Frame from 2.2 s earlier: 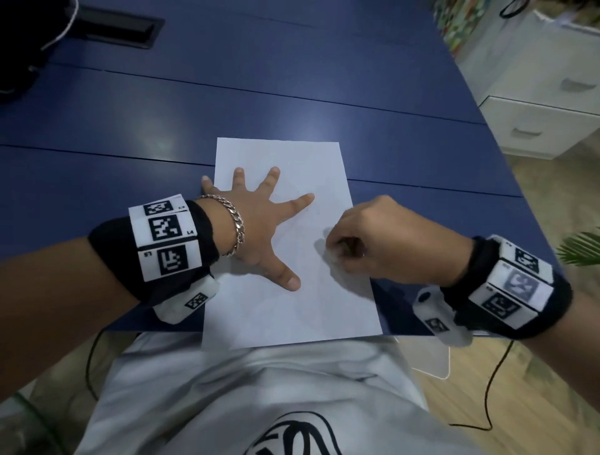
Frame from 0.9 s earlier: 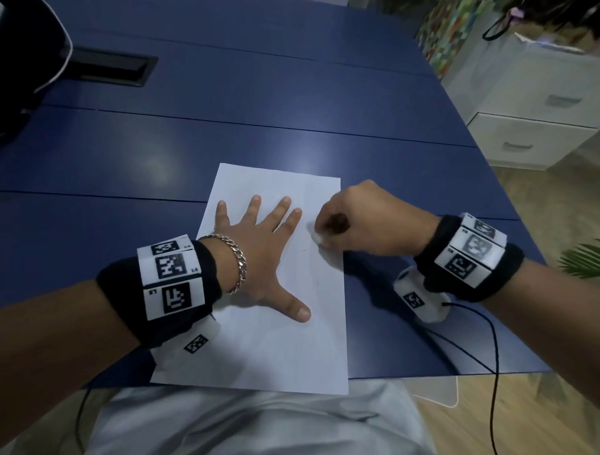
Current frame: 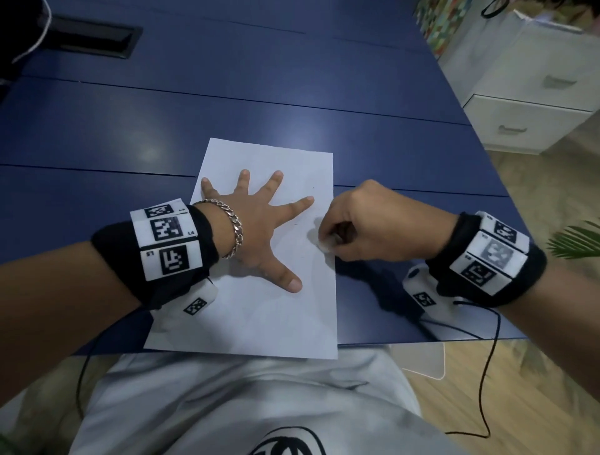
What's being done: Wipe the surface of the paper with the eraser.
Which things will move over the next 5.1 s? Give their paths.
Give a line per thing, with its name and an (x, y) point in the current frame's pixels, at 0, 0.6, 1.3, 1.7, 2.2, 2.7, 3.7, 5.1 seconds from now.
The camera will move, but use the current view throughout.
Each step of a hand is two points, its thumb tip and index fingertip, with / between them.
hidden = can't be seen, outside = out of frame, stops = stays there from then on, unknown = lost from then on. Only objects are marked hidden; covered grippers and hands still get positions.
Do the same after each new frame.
white sheet of paper: (261, 242) (258, 238) (258, 239) (257, 241) (259, 240) (259, 238) (255, 244) (246, 250)
small white eraser: (327, 245) (327, 285) (317, 290) (320, 261) (355, 177) (318, 245) (305, 208) (254, 224)
left hand: (304, 291)/(311, 196) (297, 317)/(321, 215) (296, 320)/(321, 215) (296, 320)/(320, 214) (295, 320)/(319, 209) (299, 319)/(310, 205) (243, 298)/(259, 196) (202, 315)/(219, 199)
right hand: (330, 243)/(326, 243) (338, 289)/(333, 287) (331, 296)/(336, 298) (335, 267)/(344, 266) (356, 182)/(358, 175) (321, 243)/(323, 246) (310, 208)/(302, 205) (263, 227)/(250, 220)

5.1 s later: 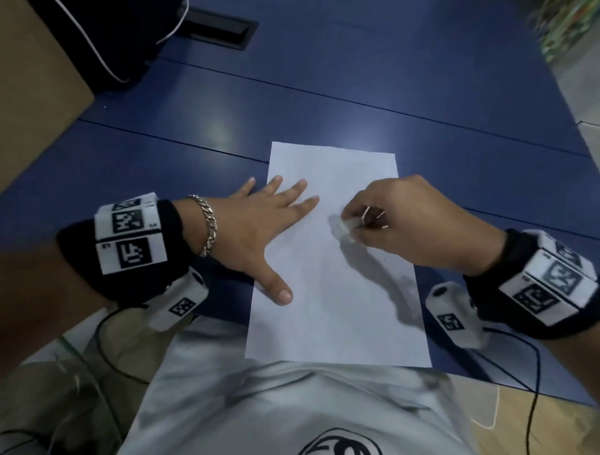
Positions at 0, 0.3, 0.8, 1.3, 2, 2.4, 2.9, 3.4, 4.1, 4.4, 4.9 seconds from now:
white sheet of paper: (336, 249) (335, 248) (334, 247) (335, 248) (327, 243) (327, 241) (326, 242) (326, 240) (326, 224) stops
small white eraser: (349, 225) (300, 247) (367, 206) (390, 228) (390, 253) (384, 254) (368, 265) (388, 252) (387, 254) (365, 262) (360, 280)
left hand: (288, 302)/(315, 195) (284, 306)/(313, 201) (285, 306)/(313, 198) (316, 322)/(348, 215) (331, 317)/(370, 224) (334, 320)/(370, 222) (336, 324)/(370, 222) (336, 324)/(368, 221) (332, 302)/(360, 204) (339, 318)/(368, 220) (339, 320)/(366, 214)
right hand: (357, 230)/(344, 220) (319, 243)/(322, 252) (372, 210)/(366, 204) (397, 231)/(391, 226) (398, 257)/(390, 254) (394, 254)/(396, 262) (378, 269)/(382, 274) (398, 255)/(396, 258) (395, 263)/(385, 247) (371, 268)/(364, 262) (369, 289)/(370, 284)

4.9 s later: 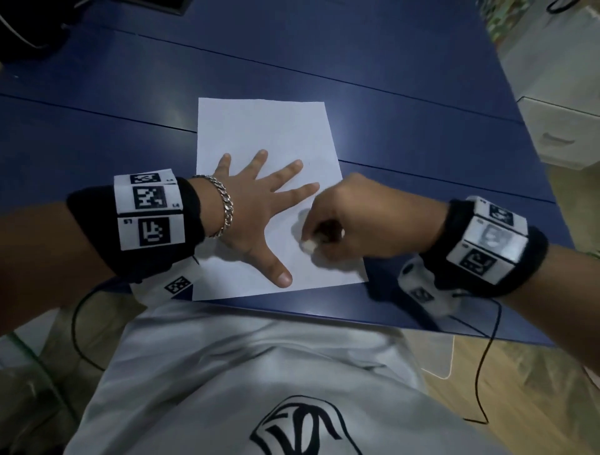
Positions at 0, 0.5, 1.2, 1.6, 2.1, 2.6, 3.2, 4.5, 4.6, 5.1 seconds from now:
white sheet of paper: (270, 191) (269, 191) (278, 183) (277, 183) (277, 183) (278, 182) (276, 176) (237, 199) stops
small white eraser: (308, 246) (320, 229) (326, 221) (317, 243) (329, 231) (311, 215) (321, 230) (381, 212) (375, 210) (333, 199)
left hand: (289, 287)/(315, 182) (289, 286)/(313, 182) (304, 284)/(326, 187) (303, 283)/(324, 186) (303, 284)/(325, 183) (273, 269)/(311, 184) (269, 255)/(303, 177) (288, 255)/(297, 179) (297, 255)/(309, 173) (311, 274)/(321, 171)
right hand: (318, 254)/(319, 249) (324, 239)/(324, 234) (330, 227)/(329, 227) (334, 249)/(334, 251) (330, 228)/(341, 230) (316, 220)/(318, 223) (325, 229)/(319, 229) (380, 218)/(381, 217) (375, 215)/(374, 215) (342, 198)/(337, 202)

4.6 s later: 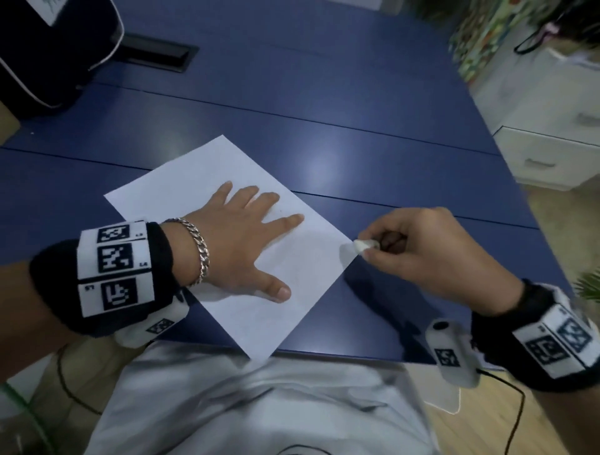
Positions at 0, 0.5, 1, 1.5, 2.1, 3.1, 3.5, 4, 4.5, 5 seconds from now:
white sheet of paper: (233, 239) (235, 241) (216, 245) (212, 248) (213, 249) (212, 248) (211, 247) (214, 247) (210, 246) (235, 228)
small white eraser: (365, 246) (325, 235) (352, 235) (336, 258) (343, 245) (335, 249) (335, 246) (327, 277) (365, 230) (333, 256)
left hand: (292, 292)/(301, 211) (307, 309)/(314, 209) (318, 299)/(317, 205) (312, 306)/(331, 213) (313, 308)/(331, 212) (313, 309)/(331, 212) (314, 309)/(332, 212) (312, 308)/(331, 212) (311, 294)/(309, 187) (229, 302)/(271, 209)
right hand: (365, 250)/(364, 250) (334, 234)/(329, 237) (355, 234)/(352, 236) (342, 259)/(347, 263) (355, 247)/(359, 250) (345, 252)/(343, 254) (344, 248)/(351, 253) (339, 283)/(345, 288) (363, 233)/(364, 234) (336, 252)/(337, 257)

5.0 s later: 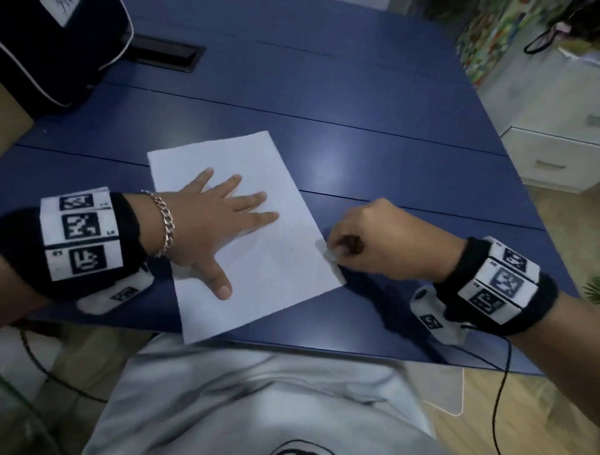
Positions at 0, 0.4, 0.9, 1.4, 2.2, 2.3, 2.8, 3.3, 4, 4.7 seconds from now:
white sheet of paper: (238, 225) (264, 219) (261, 217) (260, 219) (260, 220) (260, 220) (257, 216) (260, 215) (257, 211) (256, 200)
small white eraser: (335, 253) (319, 259) (296, 292) (296, 277) (334, 228) (325, 239) (306, 276) (271, 241) (291, 236) (329, 236)
left hand: (232, 297)/(274, 207) (282, 309)/(301, 218) (279, 323)/(300, 225) (278, 324)/(299, 225) (220, 241)/(232, 145) (185, 229)/(203, 151) (193, 269)/(218, 203) (235, 301)/(264, 212) (232, 303)/(258, 199) (226, 270)/(236, 195)
right hand: (338, 250)/(339, 254) (322, 263)/(319, 258) (305, 298)/(308, 298) (306, 280)/(312, 284) (335, 227)/(333, 226) (326, 242)/(320, 240) (314, 283)/(306, 282) (278, 243)/(272, 241) (300, 238)/(292, 239) (334, 239)/(328, 241)

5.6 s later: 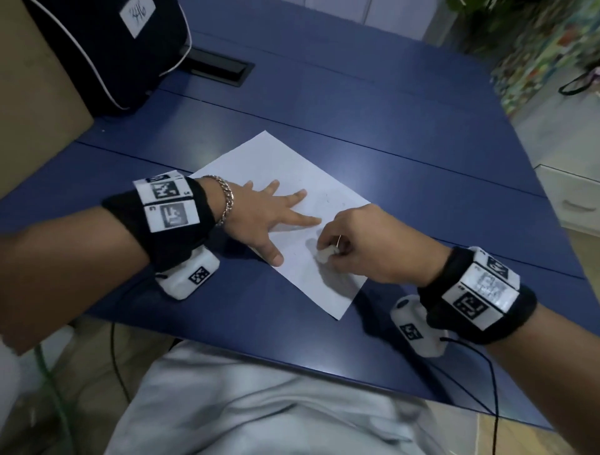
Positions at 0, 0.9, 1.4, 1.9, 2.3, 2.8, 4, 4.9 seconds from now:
white sheet of paper: (295, 214) (296, 216) (296, 215) (280, 228) (280, 228) (278, 228) (279, 231) (330, 240)
small white eraser: (325, 253) (315, 242) (312, 278) (380, 269) (348, 262) (327, 297) (333, 282) (295, 281)
left hand: (280, 263)/(319, 216) (277, 267)/(321, 214) (277, 268)/(324, 211) (279, 289)/(326, 217) (303, 318)/(336, 229) (302, 320)/(335, 230) (295, 322)/(337, 234) (272, 336)/(285, 227)
right hand: (332, 259)/(319, 253) (323, 250)/(316, 247) (324, 282)/(322, 280) (380, 275)/(378, 270) (357, 266)/(359, 272) (343, 311)/(346, 316) (347, 291)/(351, 290) (301, 287)/(299, 284)

